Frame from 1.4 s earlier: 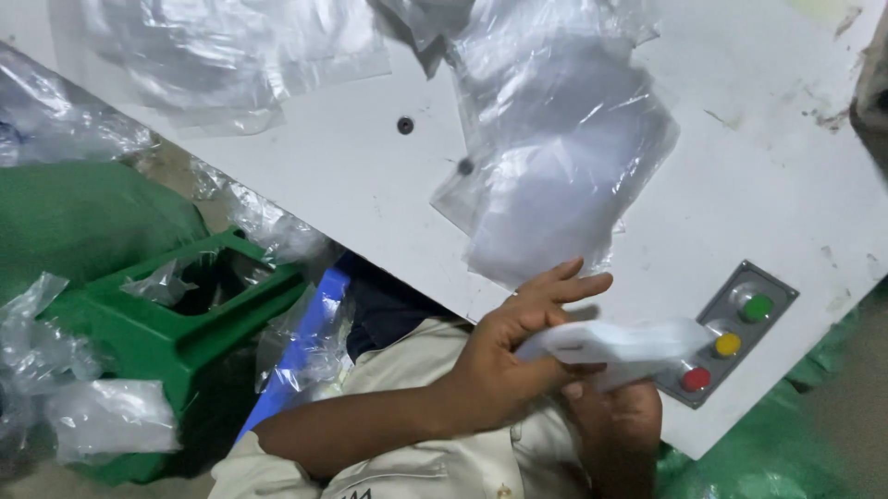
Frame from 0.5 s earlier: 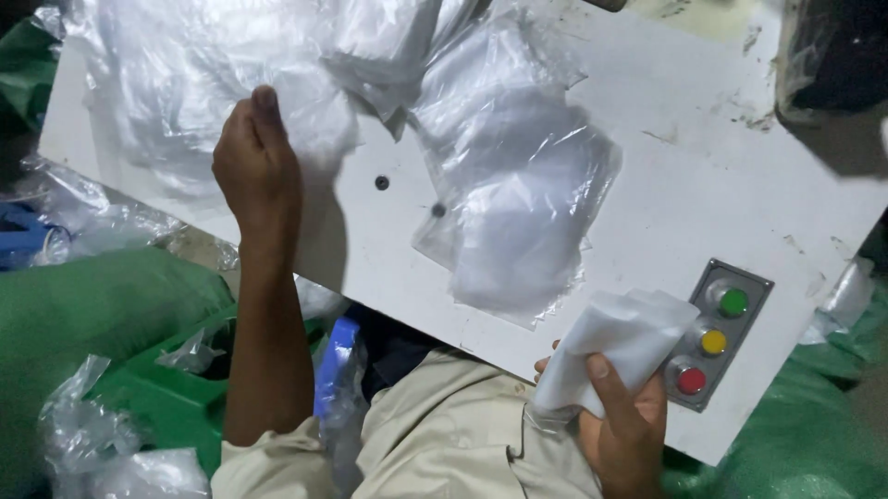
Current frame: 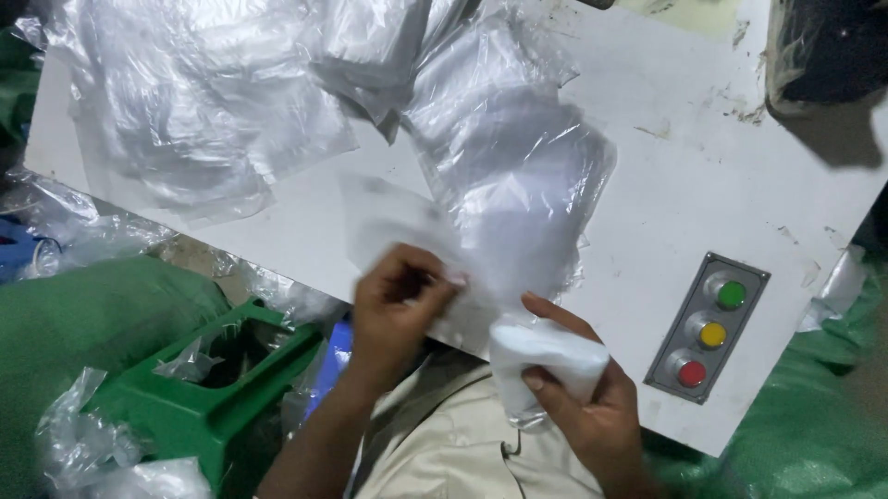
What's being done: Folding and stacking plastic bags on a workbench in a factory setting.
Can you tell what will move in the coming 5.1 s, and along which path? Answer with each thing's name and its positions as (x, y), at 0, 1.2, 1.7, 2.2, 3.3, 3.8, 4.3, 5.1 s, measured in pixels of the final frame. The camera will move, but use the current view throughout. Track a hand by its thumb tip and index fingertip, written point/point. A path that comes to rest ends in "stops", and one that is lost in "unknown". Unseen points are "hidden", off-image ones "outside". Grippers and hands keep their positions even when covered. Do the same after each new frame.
folded stack of white plastic bags: (547, 363) (601, 359) (626, 300) (633, 306) (606, 358) (669, 303) (659, 287) (816, 315)
clear plastic wrapper bag: (405, 243) (597, 328) (643, 300) (641, 290) (607, 352) (673, 304) (663, 290) (816, 315)
left hand: (452, 279)/(436, 272) (616, 331)/(605, 330) (624, 355)/(650, 321) (609, 298)/(636, 257) (599, 344)/(597, 327) (664, 344)/(666, 339) (674, 337)/(675, 339) (654, 292)/(651, 271)
right hand: (527, 373)/(538, 315) (624, 441)/(602, 353) (669, 343)/(671, 308) (605, 356)/(657, 319) (626, 347)/(629, 313) outside (877, 157)/(858, 193) (811, 340)/(845, 337)

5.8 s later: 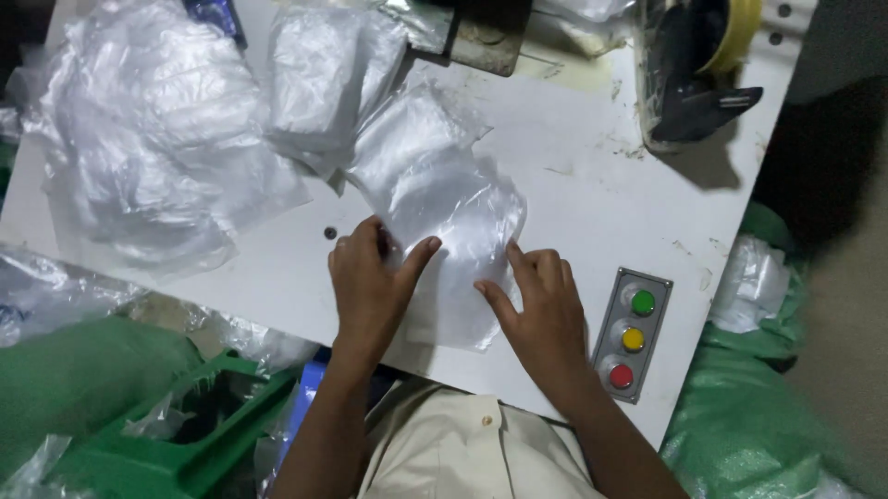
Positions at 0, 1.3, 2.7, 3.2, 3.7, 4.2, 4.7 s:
stack of translucent plastic bags: (451, 256) (524, 346) (505, 336) (490, 366) (483, 336) (491, 303) (492, 344)
clear plastic wrapper bag: hidden hidden (417, 341) (431, 311) (477, 329) (489, 289) (490, 337)
left hand: (441, 238)/(393, 234) (462, 356)/(468, 355) (419, 302)/(429, 321) (493, 347)/(482, 332) (520, 358)/(513, 342) (483, 315)/(482, 278) (472, 321)/(478, 319)
right hand: (482, 284)/(511, 253) (484, 371)/(524, 331) (481, 348)/(490, 335) (495, 345)/(494, 304) (525, 330)/(507, 301) (499, 311)/(507, 291) (496, 368)/(520, 308)

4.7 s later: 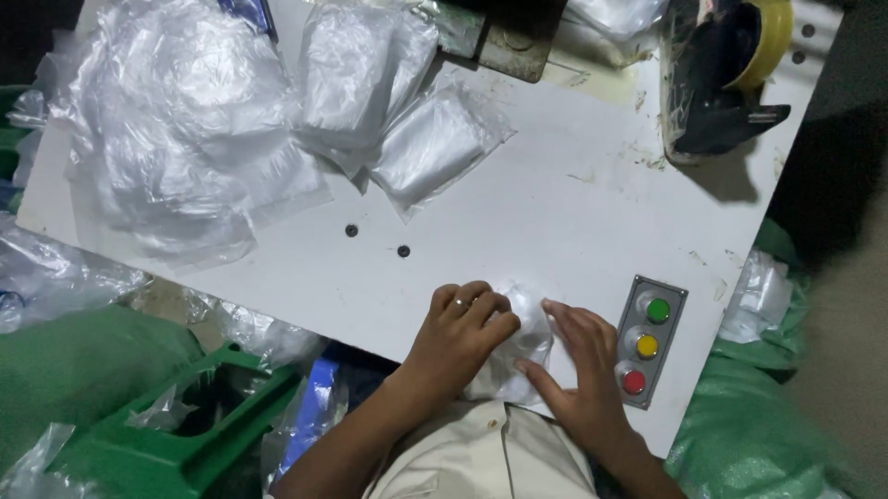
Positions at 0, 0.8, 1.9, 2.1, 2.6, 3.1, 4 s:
stack of translucent plastic bags: (513, 347) (501, 378) (485, 326) (472, 323) (495, 310) (648, 326) hidden
clear plastic wrapper bag: (516, 340) (501, 374) (485, 326) (472, 323) (495, 310) (648, 326) hidden
clear packet of white plastic bags: (433, 144) (433, 144) (433, 144) (433, 144) (433, 144) (433, 144) (453, 218)
left hand: (499, 323)/(506, 321) (494, 341)/(496, 329) (490, 353)/(483, 357) (488, 359)/(479, 358) (530, 345)/(525, 350) (486, 239)/(485, 230) (468, 211)/(454, 174)
right hand: (519, 371)/(547, 311) (519, 366)/(529, 325) (778, 63)/(773, 101) (785, 98)/(797, 131) (549, 327)/(548, 350) (652, 344)/(669, 328) (495, 337)/(505, 299)

